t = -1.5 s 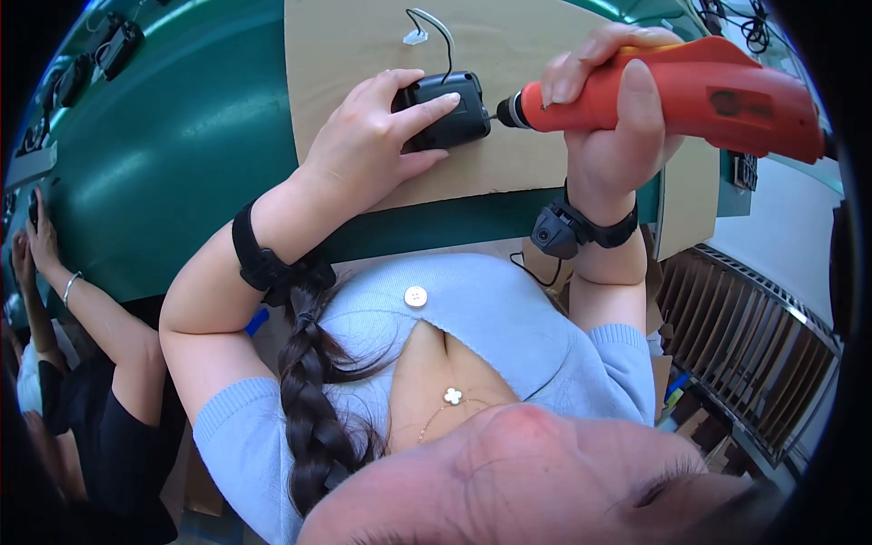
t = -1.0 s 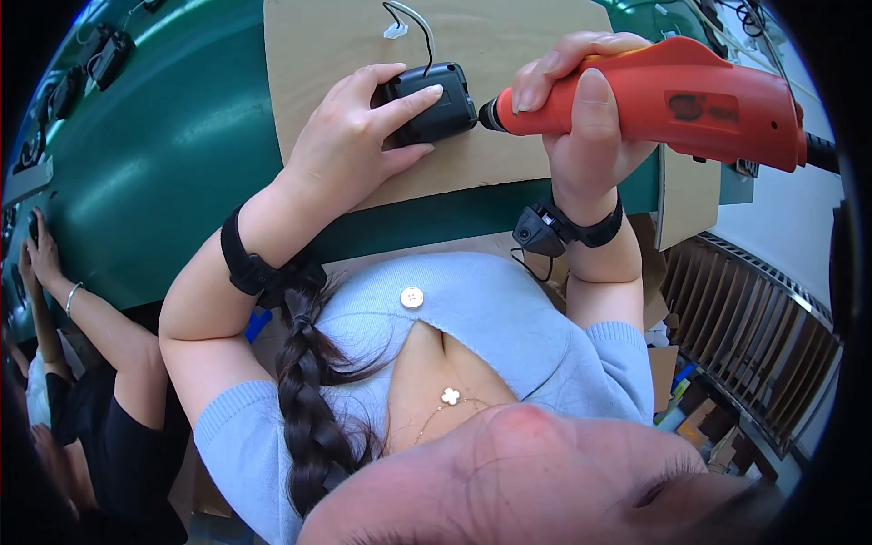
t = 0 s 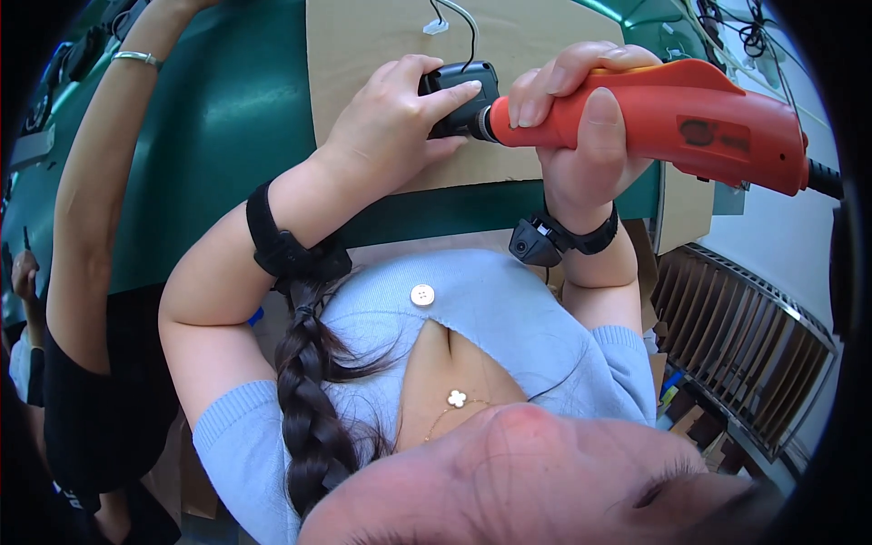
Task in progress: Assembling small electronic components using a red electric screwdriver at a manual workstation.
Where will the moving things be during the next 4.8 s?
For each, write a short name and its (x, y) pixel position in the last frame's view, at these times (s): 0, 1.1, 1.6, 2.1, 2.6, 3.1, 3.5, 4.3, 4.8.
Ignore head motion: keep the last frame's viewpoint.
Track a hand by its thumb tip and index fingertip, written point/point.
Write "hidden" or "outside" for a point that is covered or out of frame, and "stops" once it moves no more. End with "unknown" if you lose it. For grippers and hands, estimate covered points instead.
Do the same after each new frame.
red electric screwdriver: (647, 116) (581, 37) (512, 52) (455, 71) (455, 71) (463, 52) (550, 2) (617, 35) (630, 47)
small black speaker with wire: (459, 98) (451, 97) (631, 59) (716, 113) (698, 109) (714, 116) stops
small black speaker with wire: hidden outside outside outside outside outside (439, 98) (459, 110) (466, 114)
left hand: (446, 136)/(471, 88) (442, 128)/(456, 63) (591, 90)/(656, 23) outside outside (535, 11)/outside (419, 131)/(437, 70) (435, 143)/(465, 85) (443, 147)/(474, 88)
right hand: (600, 112)/(609, 52) (586, 20)/(585, 8) (651, 59)/(600, 12) (714, 99)/(729, 97) (703, 100)/(715, 99) (520, 88)/(530, 44) (554, 17)/(559, 0) outside (535, 24)/outside

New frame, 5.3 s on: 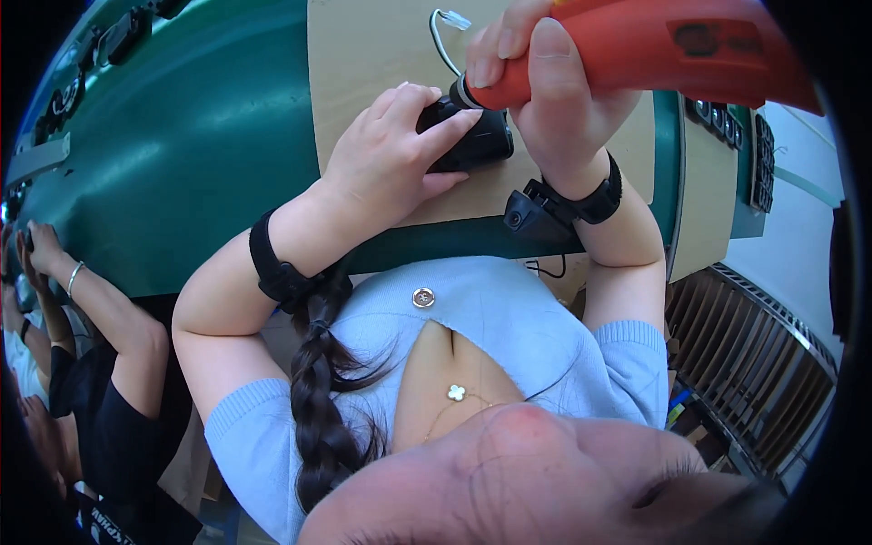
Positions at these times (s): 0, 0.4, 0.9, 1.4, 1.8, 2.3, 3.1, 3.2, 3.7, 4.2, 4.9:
red electric screwdriver: (627, 52) (619, 51) (670, 71) (670, 149) (666, 154) (663, 163) (651, 164) (659, 164) (626, 160) (601, 129) (523, 67)
small black speaker with wire: (467, 134) (470, 135) (473, 128) (467, 125) (467, 125) (465, 127) (461, 130) (465, 126) (465, 124) (459, 115) (496, 170)
right hand: (536, 20)/outside (481, 44)/outside (662, 57)/outside (633, 133)/(653, 83) (637, 147)/(660, 84) (626, 159)/(656, 86) (623, 155)/(642, 87) (643, 167)/(656, 88) (593, 180)/(606, 78) (480, 142)/(500, 82) (527, 85)/(550, 45)

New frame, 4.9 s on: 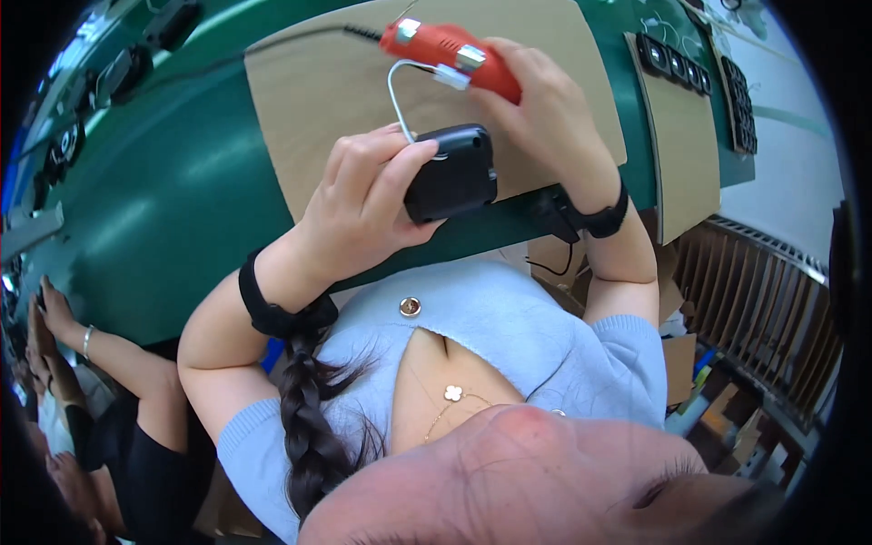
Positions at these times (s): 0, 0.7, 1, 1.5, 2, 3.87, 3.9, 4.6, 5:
red electric screwdriver: (470, 64) (429, 101) (429, 101) (429, 101) (424, 91) (550, 61) (549, 60) (487, 41) (457, 55)
small black speaker with wire: (448, 173) (755, 145) (653, 106) (648, 92) (664, 100) stops
small black speaker with wire: hidden outside outside outside (397, 148) (395, 156) (394, 156) (403, 158) (407, 160)
left hand: (425, 200)/(435, 141) (522, 6)/outside outside outside (381, 189)/(392, 107) (388, 196)/(398, 140) (387, 196)/(397, 140) (400, 200)/(411, 143) (404, 201)/(415, 144)
right hand: (476, 81)/(491, 37) (736, 115)/(770, 105) (634, 96)/(673, 81) (626, 91)/(675, 74) (443, 114)/(438, 65) (481, 48)/(499, 4) (468, 54)/(491, 8) outside (379, 44)/outside

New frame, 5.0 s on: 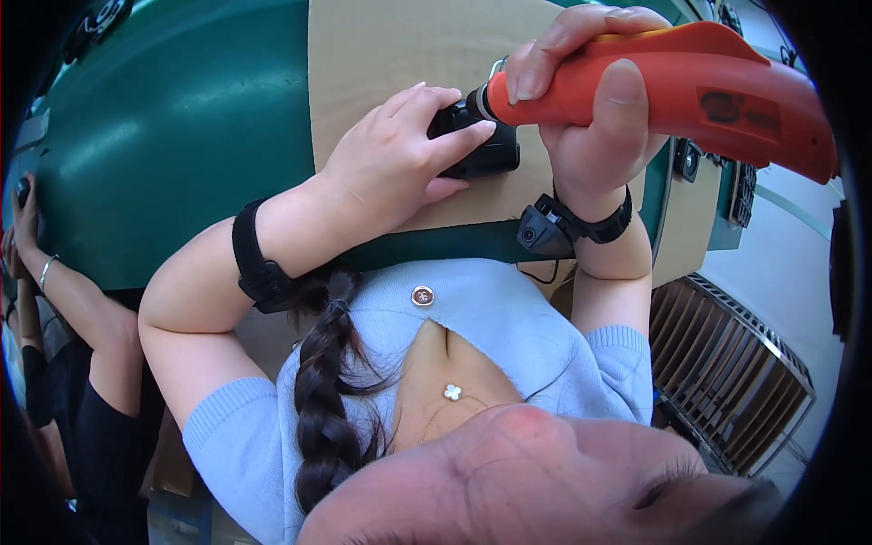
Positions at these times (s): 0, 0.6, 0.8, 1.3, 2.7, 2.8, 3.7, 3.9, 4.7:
red electric screwdriver: (654, 93) (661, 132) (683, 211) (651, 194) (669, 199) (665, 201) (665, 102) (540, 82) (536, 110)
small black speaker with wire: (474, 140) (478, 139) (485, 133) (479, 129) (479, 125) (477, 127) (473, 122) (527, 161) (735, 201)
left hand: (449, 180)/(486, 128) (451, 174)/(486, 126) (459, 168)/(495, 122) (456, 159)/(490, 116) (454, 154)/(485, 109) (452, 157)/(486, 111) (443, 150)/(481, 87) (463, 182)/(524, 123) (588, 36)/outside
right hand: (638, 60)/(620, 15) (642, 137)/(630, 45) (709, 250)/(722, 157) (604, 196)/(640, 123) (658, 193)/(681, 146) (637, 187)/(667, 149) (634, 95)/(643, 71) (537, 97)/(569, 63) (733, 188)/(746, 196)

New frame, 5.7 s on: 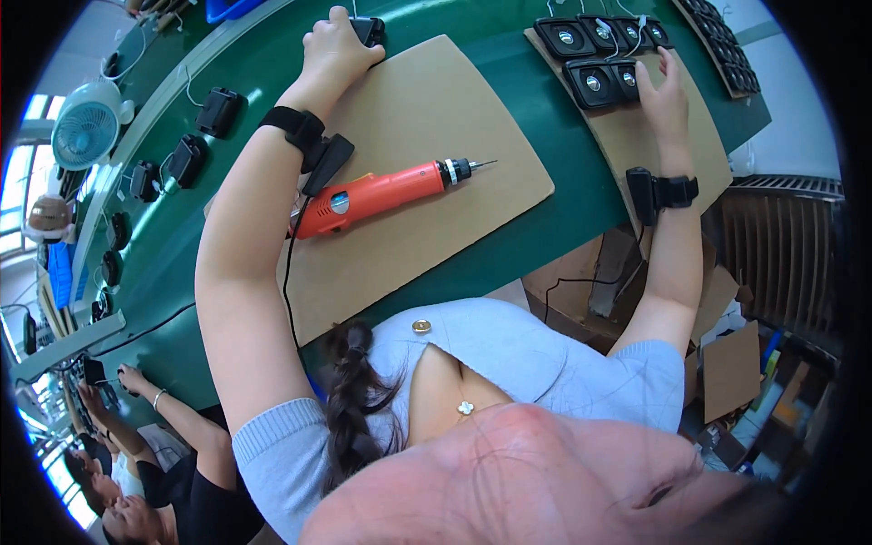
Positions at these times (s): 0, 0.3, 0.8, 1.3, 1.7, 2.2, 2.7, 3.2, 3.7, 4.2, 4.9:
red electric screwdriver: (381, 195) (381, 195) (373, 79) (233, 193) (246, 190) (238, 206) (261, 188) (329, 200) (322, 219) (318, 208) (217, 250)
small black speaker with wire: (364, 35) (318, 64) (314, 243) (312, 237) (316, 235) (322, 234) (328, 234) (323, 229) (323, 233) (320, 238) (288, 261)
left hand: (371, 43)/(336, 15) (331, 79)/(290, 24) (328, 266)/(298, 222) (334, 273)/(311, 229) (337, 265)/(317, 224) (339, 268)/(321, 224) (345, 264)/(328, 221) (341, 255)/(326, 216) (342, 259)/(325, 220) (341, 260)/(327, 222) (348, 263)/(329, 224)
right hand: (642, 60)/(653, 46) (494, 141)/(483, 107) (361, 102)/(373, 78) (185, 169)/(202, 115) (209, 185)/(226, 124) (206, 213)/(224, 147) (229, 195)/(228, 166) (276, 204)/(304, 138) (270, 231)/(303, 161) (270, 229)/(293, 169) (178, 276)/(198, 185)

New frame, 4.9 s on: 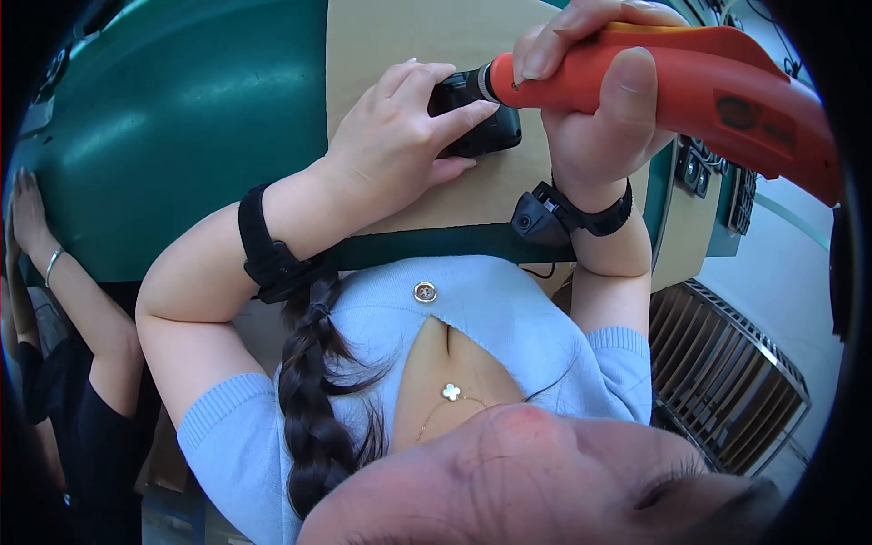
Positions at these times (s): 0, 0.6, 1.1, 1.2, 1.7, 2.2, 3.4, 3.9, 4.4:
red electric screwdriver: (661, 90) (608, 38) (678, 138) (669, 154) (644, 143) (605, 123) (635, 120) stops
small black speaker with wire: (476, 116) (472, 115) (476, 106) (470, 106) (470, 104) (475, 104) (575, 78) (697, 156) (712, 192)
left hand: (453, 157)/(490, 108) (451, 154)/(484, 106) (457, 148)/(489, 101) (451, 144)/(481, 97) (454, 140)/(485, 95) (465, 142)/(489, 103) (566, 149)/outside (677, 178)/(709, 103) (645, 36)/(640, 13)
right hand: (642, 49)/(639, 2) (471, 21)/outside (692, 144)/(683, 66) (689, 169)/(681, 84) (587, 134)/(599, 71) (482, 112)/(494, 85) (610, 142)/(625, 51) (695, 157)/(738, 135) (710, 179)/(723, 193)

